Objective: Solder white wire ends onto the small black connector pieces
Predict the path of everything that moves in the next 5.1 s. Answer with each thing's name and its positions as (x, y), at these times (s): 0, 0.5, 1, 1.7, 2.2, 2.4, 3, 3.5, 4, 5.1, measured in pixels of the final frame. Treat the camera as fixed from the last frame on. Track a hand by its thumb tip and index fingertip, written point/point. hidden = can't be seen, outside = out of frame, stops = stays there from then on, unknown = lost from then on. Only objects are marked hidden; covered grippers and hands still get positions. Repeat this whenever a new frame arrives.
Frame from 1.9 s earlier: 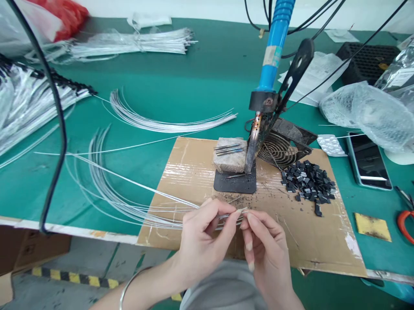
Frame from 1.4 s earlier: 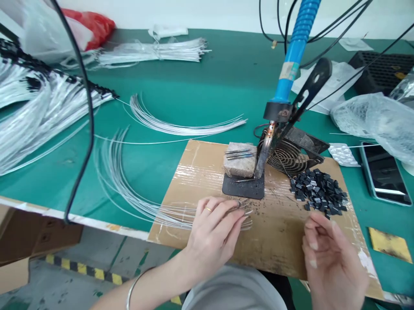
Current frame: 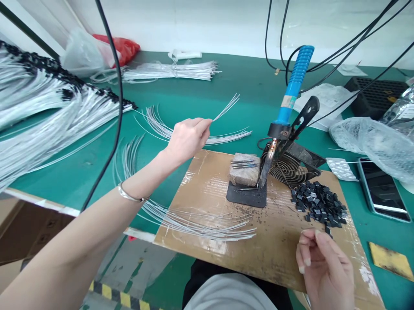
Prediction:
small bunch of white wires: (184, 135) (182, 138) (179, 157) (166, 153) (177, 188) (178, 192) (178, 193) (180, 197) stops
left hand: (206, 126)/(212, 124) (207, 131)/(212, 133) (206, 158)/(203, 166) (204, 150)/(201, 158) (207, 217)/(194, 229) (209, 220)/(198, 231) (234, 232)/(236, 237) (242, 226)/(239, 242) (246, 225)/(243, 237) (245, 224)/(243, 238)
right hand: (318, 235)/(307, 233) (316, 234)/(305, 232) (304, 236)/(295, 235) (287, 233)/(279, 235) (248, 247)/(244, 245) (250, 240)/(250, 251) (248, 233)/(246, 247) (262, 229)/(252, 231) (257, 231)/(250, 228) (259, 230)/(251, 227)

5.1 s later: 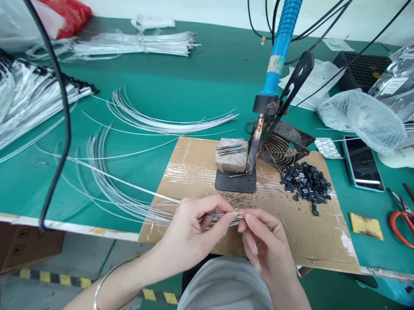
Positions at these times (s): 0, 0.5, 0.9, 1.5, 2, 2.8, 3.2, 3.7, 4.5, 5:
left hand: (234, 212)/(232, 227) (232, 211)/(232, 223) (233, 210)/(234, 222) (234, 207)/(235, 218) (233, 209)/(234, 220) (232, 213)/(235, 225) stops
right hand: (248, 218)/(240, 214) (248, 213)/(242, 215) (249, 212)/(241, 216) (250, 214)/(242, 208) (246, 214)/(241, 214) (248, 216)/(245, 223) (251, 216)/(242, 214) (250, 214)/(244, 215) (252, 215)/(246, 220) (254, 215)/(248, 212)

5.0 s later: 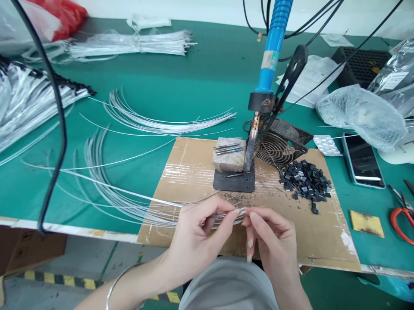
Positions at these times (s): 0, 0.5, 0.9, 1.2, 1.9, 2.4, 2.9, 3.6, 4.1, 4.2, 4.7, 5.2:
small bunch of white wires: (151, 199) (151, 198) (149, 196) (141, 199) hidden hidden hidden hidden hidden hidden hidden hidden
small bunch of white wires: hidden hidden hidden hidden hidden (166, 128) (162, 130) (157, 186) (158, 188) (159, 188) (155, 185) (158, 184)
left hand: (233, 211)/(234, 223) (232, 212)/(234, 223) (232, 208)/(235, 214) (233, 202)/(238, 202) (177, 142)/(171, 141) (201, 128)/(202, 131) (198, 122)/(206, 125) (199, 226)/(190, 244) (217, 225)/(221, 224) (224, 224)/(229, 229) (232, 210)/(226, 224) (232, 208)/(229, 222)
right hand: (252, 215)/(245, 212) (248, 216)/(245, 219) (275, 208)/(262, 204) (311, 208)/(298, 203) (301, 212)/(292, 212) (295, 211)/(288, 211) (293, 211)/(286, 211) (250, 230)/(243, 239) (242, 227)/(243, 243) (241, 224)/(241, 240) (261, 205)/(257, 219) (239, 213)/(237, 213)

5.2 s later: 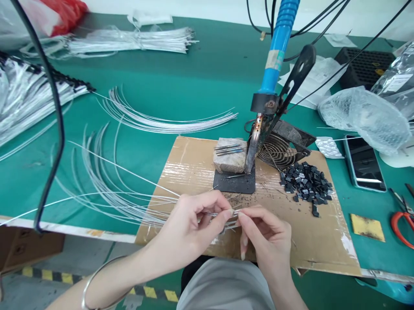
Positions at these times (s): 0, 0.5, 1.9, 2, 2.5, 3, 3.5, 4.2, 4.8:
right hand: (239, 215)/(238, 216) (241, 216)/(239, 218) (247, 215)/(240, 221) (247, 215)/(239, 223) (246, 214)/(240, 225) (247, 214)/(240, 219) (249, 214)/(242, 218) (245, 213)/(239, 212) (246, 214)/(240, 216)

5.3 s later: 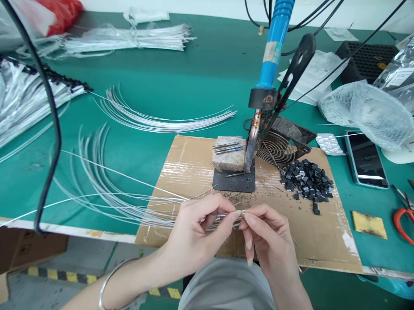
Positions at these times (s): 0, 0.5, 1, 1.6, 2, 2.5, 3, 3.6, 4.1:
small bunch of white wires: (154, 187) (154, 188) (153, 189) (137, 207) hidden hidden hidden hidden hidden
small bunch of white wires: hidden hidden hidden hidden hidden (164, 123) (146, 123) (160, 185) (164, 184)
left hand: (234, 212)/(233, 225) (234, 212)/(235, 222) (233, 211)/(234, 220) (228, 206)/(235, 203) (193, 141)/(195, 142) (198, 122)/(201, 125) (181, 111)/(181, 112) (203, 213)/(192, 222) (220, 221)/(222, 221)
right hand: (248, 214)/(244, 220) (248, 213)/(241, 217) (252, 213)/(242, 213) (317, 215)/(299, 211) (313, 214)/(297, 214) (308, 214)/(295, 217) (306, 215)/(293, 217) (245, 233)/(241, 245) (245, 225)/(242, 242)

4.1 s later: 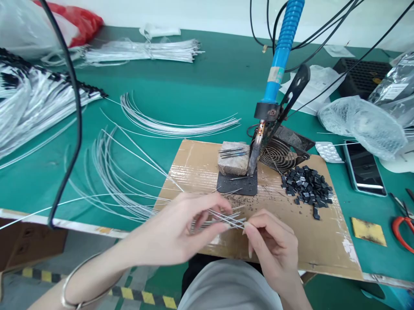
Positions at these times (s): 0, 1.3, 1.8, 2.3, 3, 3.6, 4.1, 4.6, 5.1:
left hand: (225, 220)/(227, 221) (238, 209)/(237, 219) (236, 210)/(235, 223) (238, 209)/(234, 222) (240, 208)/(238, 220) (241, 213)/(237, 226) (240, 209)/(238, 220) (236, 212)/(238, 222) (237, 212)/(238, 223)
right hand: (248, 225)/(245, 241) (250, 212)/(245, 212) (252, 211)/(245, 218) (252, 211)/(245, 214) (253, 211)/(246, 212) (257, 208)/(246, 211) (254, 213)/(246, 212) (250, 216)/(245, 215) (253, 215)/(249, 220)

